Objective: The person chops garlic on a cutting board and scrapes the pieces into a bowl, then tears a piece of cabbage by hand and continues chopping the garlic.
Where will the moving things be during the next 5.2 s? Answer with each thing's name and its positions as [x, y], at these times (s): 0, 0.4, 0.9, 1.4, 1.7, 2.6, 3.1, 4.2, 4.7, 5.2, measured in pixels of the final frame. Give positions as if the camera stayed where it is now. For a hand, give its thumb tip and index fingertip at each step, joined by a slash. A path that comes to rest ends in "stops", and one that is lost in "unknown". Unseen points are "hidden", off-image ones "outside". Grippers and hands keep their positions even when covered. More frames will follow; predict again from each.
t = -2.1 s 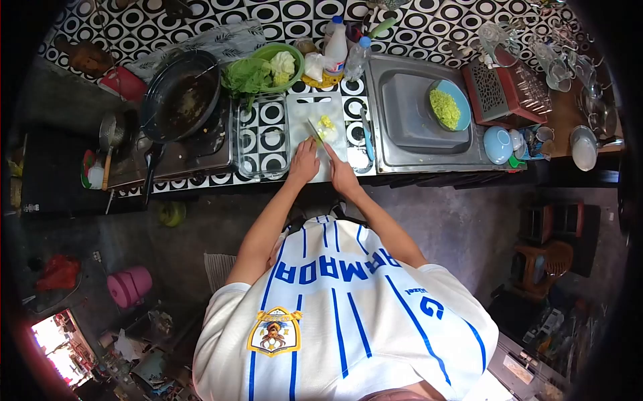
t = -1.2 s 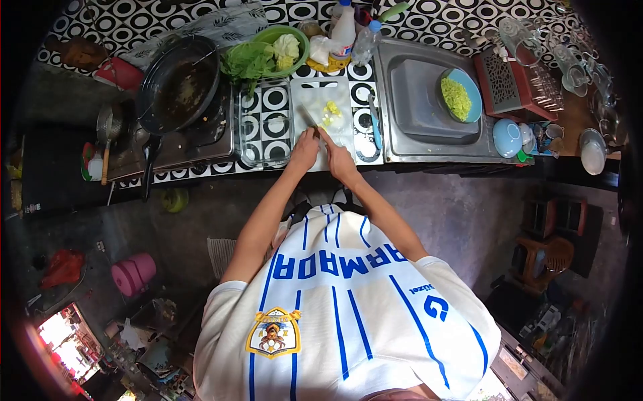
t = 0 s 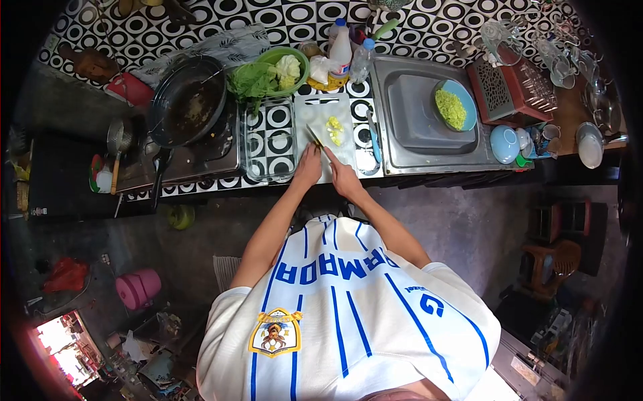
kitchen knife with light blue handle: [321, 146] [323, 150] [320, 142] [319, 148] [319, 150] [323, 162] [342, 152] [348, 144] [353, 137] [349, 142]
left hand: [316, 162]/[317, 146] [316, 162]/[317, 148] [318, 162]/[317, 144] [317, 166]/[312, 148] [317, 168]/[312, 149] [315, 167]/[312, 149] [317, 167]/[315, 148] [325, 150]/[318, 131] [321, 142]/[314, 119] [321, 155]/[320, 152]
right hand: [333, 165]/[328, 146] [333, 170]/[328, 151] [331, 160]/[327, 140] [330, 168]/[326, 150] [328, 170]/[324, 153] [333, 182]/[330, 162] [348, 167]/[349, 151] [361, 154]/[356, 143] [371, 149]/[365, 138] [360, 143]/[357, 139]

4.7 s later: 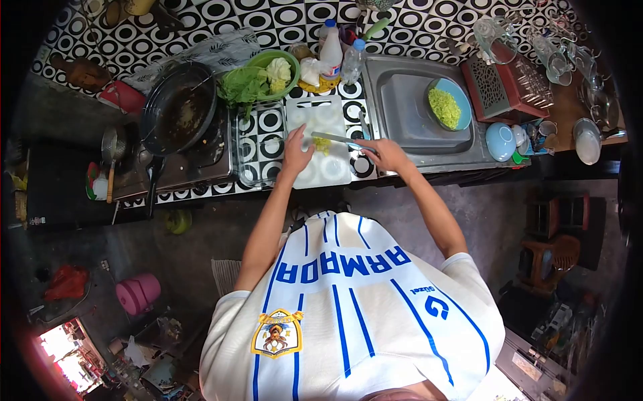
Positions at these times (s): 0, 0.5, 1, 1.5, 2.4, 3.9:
kitchen knife with light blue handle: [345, 140] [341, 145] [343, 147] [335, 137] [326, 131] [334, 128]
left hand: [313, 146]/[305, 123] [313, 159]/[312, 156] [315, 158]/[316, 156] [313, 153]/[312, 153] stops
right hand: [363, 152]/[356, 141] [352, 146]/[349, 142] [357, 148]/[347, 144] [347, 136]/[342, 133] [337, 128]/[328, 125] [343, 128]/[336, 125]

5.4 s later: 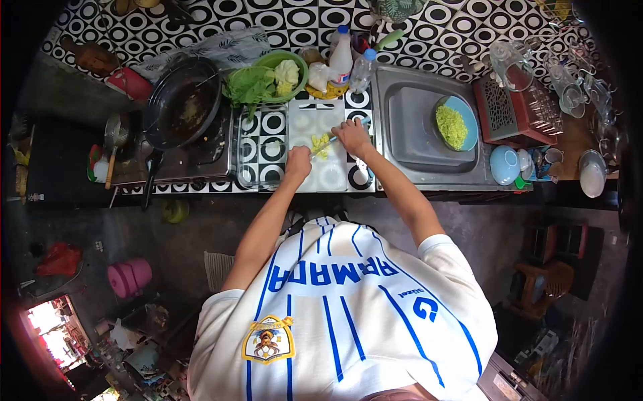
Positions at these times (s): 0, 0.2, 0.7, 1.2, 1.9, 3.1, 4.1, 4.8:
kitchen knife with light blue handle: [335, 138] [333, 139] [332, 138] [333, 138] [333, 131] [324, 154] stops
left hand: [308, 155]/[308, 153] [308, 158]/[307, 156] [300, 151]/[302, 150] [300, 135]/[303, 135] [303, 133]/[303, 133] [300, 140]/[301, 137] [305, 144]/[305, 143] [300, 144]/[302, 143]
right hand: [341, 138]/[336, 133] [340, 135]/[334, 131] [340, 136]/[332, 132] [339, 142]/[338, 135] [337, 131]/[337, 130] [328, 155]/[330, 153] [330, 162]/[332, 161] [332, 157]/[330, 152]

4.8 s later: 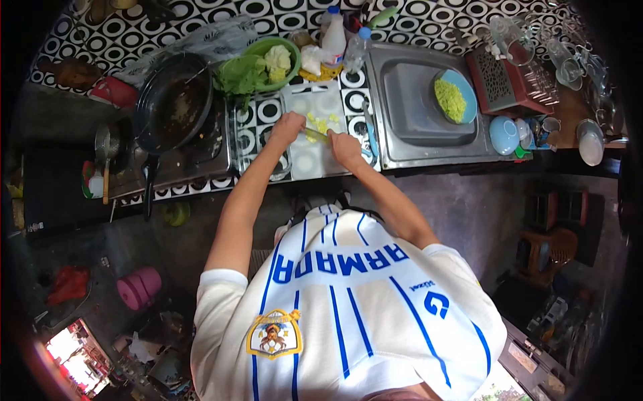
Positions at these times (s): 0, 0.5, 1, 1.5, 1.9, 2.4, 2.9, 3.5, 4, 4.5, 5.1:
kitchen knife with light blue handle: [329, 138] [328, 135] [329, 126] [328, 131] [330, 113] [325, 104] [328, 114] [328, 124] [338, 126] [349, 123] [336, 140]
left hand: [299, 130]/[302, 129] [299, 124]/[302, 124] [301, 125]/[301, 124] [299, 125]/[300, 125] [300, 119]/[299, 120] [299, 116]/[298, 116] [299, 119]/[297, 118] [299, 121]/[299, 120] [311, 128]/[307, 107] [323, 167]/[307, 140] [321, 167]/[305, 137]
right hand: [334, 140]/[332, 135] [331, 137]/[332, 135] [329, 128]/[332, 124] [327, 133]/[330, 129] [329, 116]/[332, 112] [328, 103]/[327, 101] [328, 114]/[329, 111] [331, 126]/[330, 122] [341, 128]/[342, 125] [354, 132]/[355, 128] [341, 145]/[342, 141]

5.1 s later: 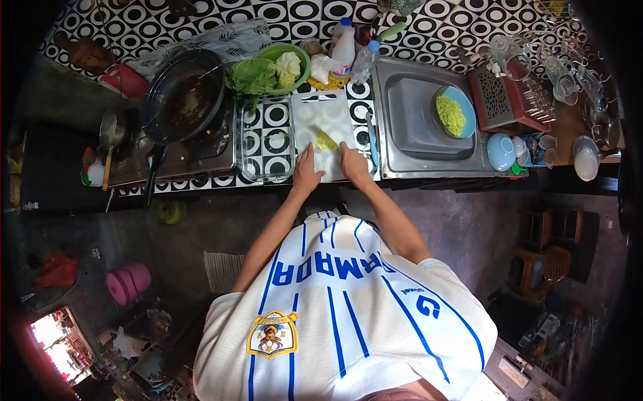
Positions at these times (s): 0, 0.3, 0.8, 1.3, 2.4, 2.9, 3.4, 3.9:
kitchen knife with light blue handle: [339, 147] [344, 155] [345, 152] [352, 141] [337, 123] [338, 132] [342, 138] [346, 152]
left hand: [323, 172]/[309, 142] [322, 168]/[304, 139] [320, 161]/[306, 129] [322, 152]/[322, 149] [315, 147]/[314, 146] [314, 147]/[313, 145] [317, 148]/[315, 146] [319, 151]/[316, 147]
right hand: [343, 153]/[344, 149] [347, 159]/[351, 160] [349, 155]/[354, 158] [357, 143]/[357, 139] [345, 126]/[338, 122] [348, 129]/[342, 126] [348, 136]/[346, 133] [352, 154]/[350, 153]

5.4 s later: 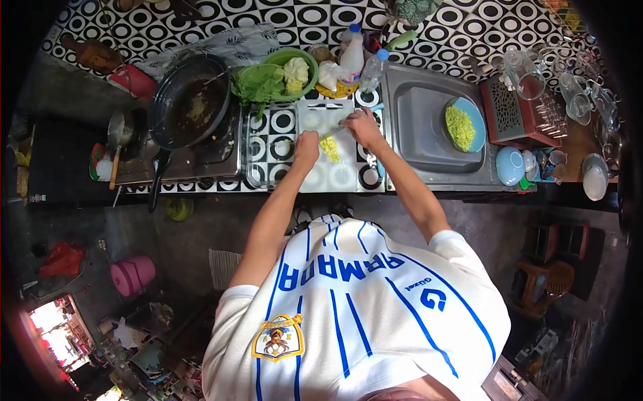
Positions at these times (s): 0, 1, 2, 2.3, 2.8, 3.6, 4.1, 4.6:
kitchen knife with light blue handle: [342, 126] [343, 136] [338, 142] [345, 150] [344, 138] [343, 144] [342, 131] [340, 137]
right hand: [352, 129]/[342, 124] [348, 138]/[342, 133] [339, 141]/[331, 137] [348, 152]/[344, 149] [346, 139]/[342, 137] [347, 143]/[343, 142] [345, 134]/[341, 131] [341, 138]/[338, 136]

